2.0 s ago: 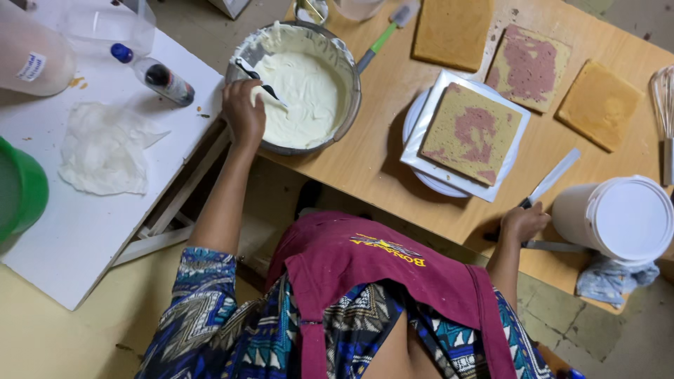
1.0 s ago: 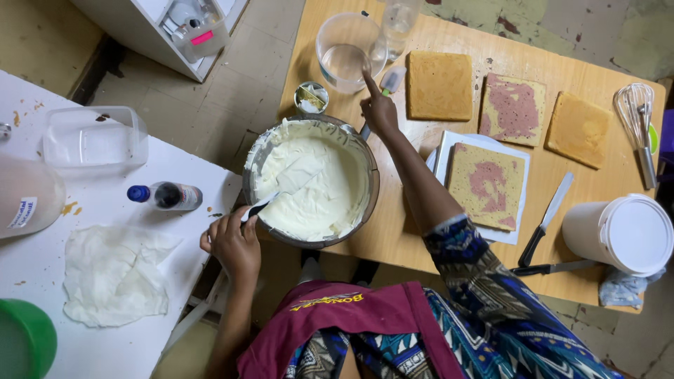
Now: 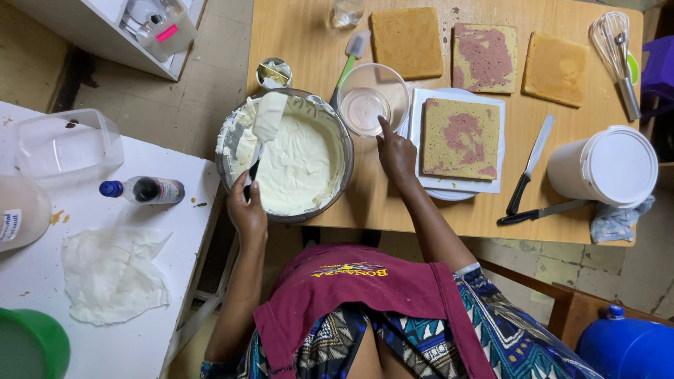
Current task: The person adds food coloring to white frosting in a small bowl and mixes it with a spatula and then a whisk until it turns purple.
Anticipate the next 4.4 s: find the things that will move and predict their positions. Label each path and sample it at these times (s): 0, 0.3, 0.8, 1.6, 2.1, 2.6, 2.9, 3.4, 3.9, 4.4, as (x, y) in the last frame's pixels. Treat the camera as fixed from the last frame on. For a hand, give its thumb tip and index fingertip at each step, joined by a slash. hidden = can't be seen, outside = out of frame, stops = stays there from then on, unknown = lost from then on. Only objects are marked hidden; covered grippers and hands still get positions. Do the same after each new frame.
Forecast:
large metal mixing bowl: (285, 155) (285, 155) (285, 155) (285, 155) (285, 155) (285, 155) (286, 153) (272, 145) (265, 101) (334, 81)
white spatula with black handle: (259, 145) (334, 118) (365, 126) (377, 140) (374, 125) (374, 132) (394, 138) (362, 142) (375, 129) (323, 82)
opened green tin can: (274, 75) (274, 75) (274, 75) (280, 78) (161, 149) (146, 160) stops
left hand: (252, 184)/(246, 172) (320, 170)/(315, 151) (258, 197)/(225, 204) (267, 79)/(292, 78) (159, 158)/(158, 123) (229, 146)/(207, 167) (260, 198)/(250, 198) (225, 173)/(215, 158) (226, 145)/(207, 145) (276, 105)/(259, 100)
right hand: (378, 142)/(378, 126) (320, 169)/(316, 155) (373, 164)/(361, 166) (383, 181)/(372, 182) (383, 165)/(372, 167) (384, 171)/(373, 170) (409, 176)/(400, 167) (385, 154)/(380, 149) (406, 171)/(399, 158) (370, 98)/(356, 85)

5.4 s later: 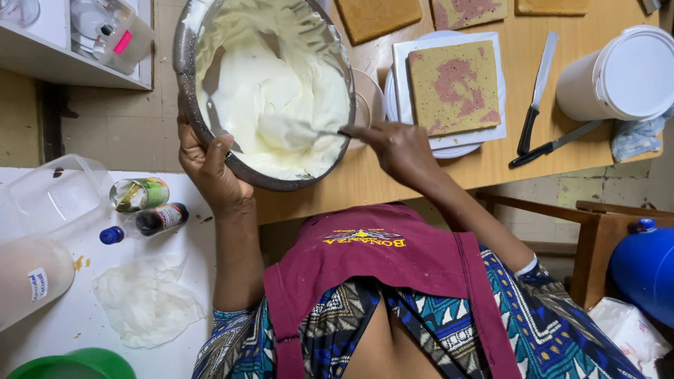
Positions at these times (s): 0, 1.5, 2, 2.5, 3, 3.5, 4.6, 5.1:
large metal mixing bowl: (265, 89) (279, 111) (273, 115) (274, 123) (270, 119) (262, 136) (275, 113) (278, 122)
white spatula with black handle: (318, 132) (360, 124) (334, 144) (370, 115) (361, 124) (372, 113) (349, 131) (332, 94)
left hand: (233, 133)/(216, 138) (247, 150)/(235, 138) (243, 152)/(232, 143) (238, 157)/(229, 154) (242, 158)/(231, 154) (227, 170)/(211, 175) (222, 155)/(203, 156) (228, 172)/(209, 163)
right hand: (368, 131)/(348, 127) (395, 145)/(377, 135) (383, 153)/(365, 143) (398, 141)/(387, 126) (401, 148)/(384, 138) (405, 133)/(390, 118) (375, 135)/(372, 139) (365, 111)/(346, 103)

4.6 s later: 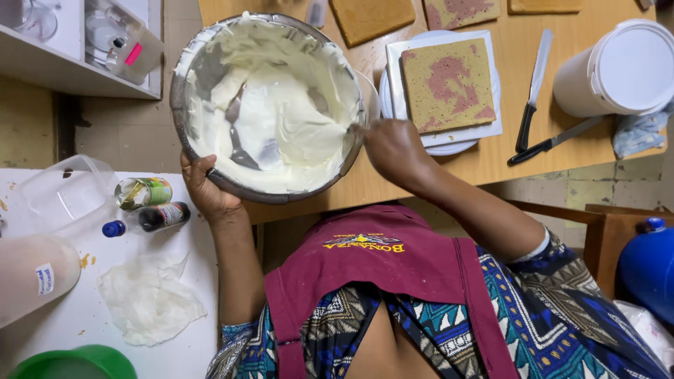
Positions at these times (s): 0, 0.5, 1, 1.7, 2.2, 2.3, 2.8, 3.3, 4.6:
large metal mixing bowl: (268, 108) (271, 119) (275, 126) (254, 131) (248, 122) (247, 121) (258, 121) (268, 125) (272, 126)
white spatula with black handle: (342, 128) (326, 93) (309, 68) (289, 109) (292, 167) (290, 184) (317, 151) (350, 127) (350, 127)
left hand: (217, 149)/(199, 149) (225, 167)/(206, 158) (227, 171)/(213, 142) (216, 173)/(196, 177) (222, 170)/(197, 182) (222, 166)/(193, 180) (231, 175)/(209, 148) (238, 166)/(227, 164) (242, 162)/(232, 160)
right hand: (368, 132)/(365, 136) (357, 108)/(339, 102) (349, 78)/(324, 66) (327, 142)/(314, 128) (339, 182)/(317, 166) (335, 183)/(311, 171) (362, 168)/(341, 158) (388, 155)/(369, 138) (391, 152)/(372, 140)

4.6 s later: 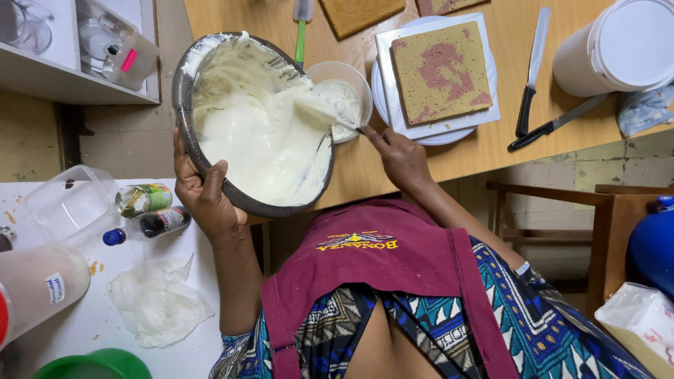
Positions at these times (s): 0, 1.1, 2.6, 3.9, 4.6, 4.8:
large metal mixing bowl: (254, 124) (247, 125) (209, 34) (194, 105) stops
white spatula with black handle: (339, 120) (345, 133) (339, 135) (330, 137) (323, 169) (323, 169)
small round clear plastic bowl: (339, 100) (339, 100) (322, 128) (313, 136) stops
blue bottle cap: (114, 237) (114, 237) (114, 237) (114, 237) (121, 238) (140, 206)
left hand: (228, 163)/(217, 161) (231, 160)/(221, 161) (191, 76)/(180, 75) (296, 173)/(271, 151) (168, 209)/(123, 237) (180, 204)/(141, 219)
right hand: (383, 143)/(362, 133) (388, 149)/(367, 140) (380, 151)/(368, 145) (361, 137)/(359, 133) (337, 164)/(319, 161) (312, 177)/(298, 177)

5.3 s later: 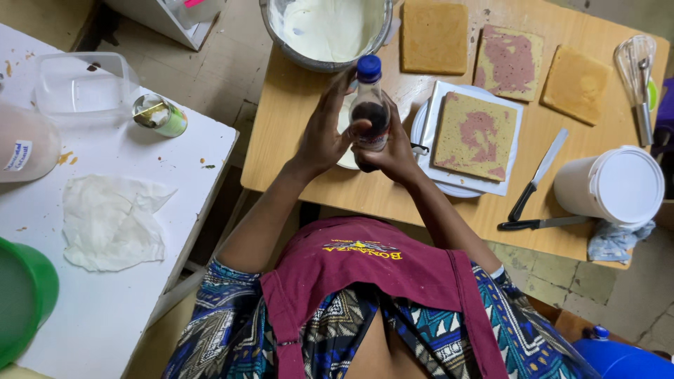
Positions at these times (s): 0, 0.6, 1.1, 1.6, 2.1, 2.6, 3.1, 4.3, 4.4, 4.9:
food coloring bottle: (370, 118) (403, 126) (419, 126) (420, 127) (421, 129) (405, 134) (408, 136) (416, 138) stops
blue bottle cap: (369, 67) (392, 91) (407, 92) (362, 98) (340, 112) (354, 120) (359, 125) (365, 131) stops
left hand: (375, 126)/(355, 64) (415, 103)/(382, 85) (397, 100)/(417, 86) (368, 114)/(360, 89) (349, 126)/(335, 105) (361, 131)/(348, 113) (366, 135)/(354, 119) (371, 143)/(360, 125) stops
right hand: (349, 150)/(380, 84) (393, 154)/(415, 103) (409, 151)/(431, 98) (411, 152)/(429, 110) (416, 155)/(433, 108) (426, 151)/(414, 109) (439, 153)/(420, 113) (445, 157)/(425, 118) stops

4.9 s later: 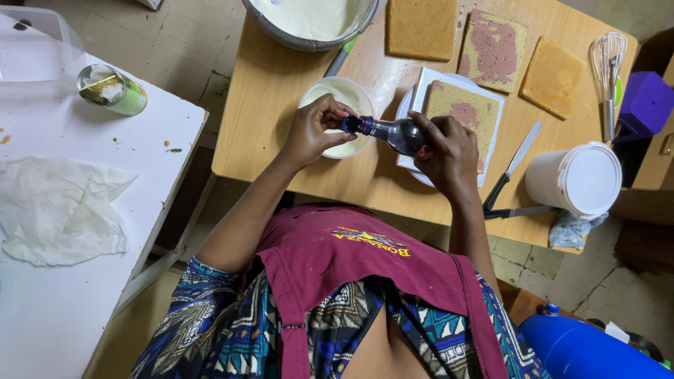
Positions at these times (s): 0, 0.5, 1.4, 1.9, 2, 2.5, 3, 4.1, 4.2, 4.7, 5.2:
food coloring bottle: (401, 135) (400, 138) (406, 139) (400, 138) (400, 138) (400, 139) (400, 141) (403, 146) (401, 151) (391, 144) (386, 133)
blue bottle cap: (349, 124) (337, 111) (346, 115) (351, 123) (351, 124) (351, 124) (347, 114) (337, 122) (341, 124) (377, 107) (381, 100)
left hand: (354, 137)/(342, 118) (337, 123)/(335, 104) (348, 128)/(344, 106) (355, 136)/(348, 117) (354, 135)/(347, 117) (354, 136)/(346, 117) (351, 127)/(344, 109) (333, 125)/(332, 115) (338, 131)/(334, 122) (377, 118)/(380, 102) (383, 104)/(384, 85)
right hand: (428, 154)/(411, 112) (401, 168)/(412, 117) (406, 168)/(420, 120) (423, 160)/(415, 117) (422, 161)/(414, 117) (421, 161)/(413, 116) (398, 170)/(413, 119) (392, 178)/(413, 128) (387, 179)/(409, 128) (372, 173)/(398, 126) (372, 161)/(395, 109)

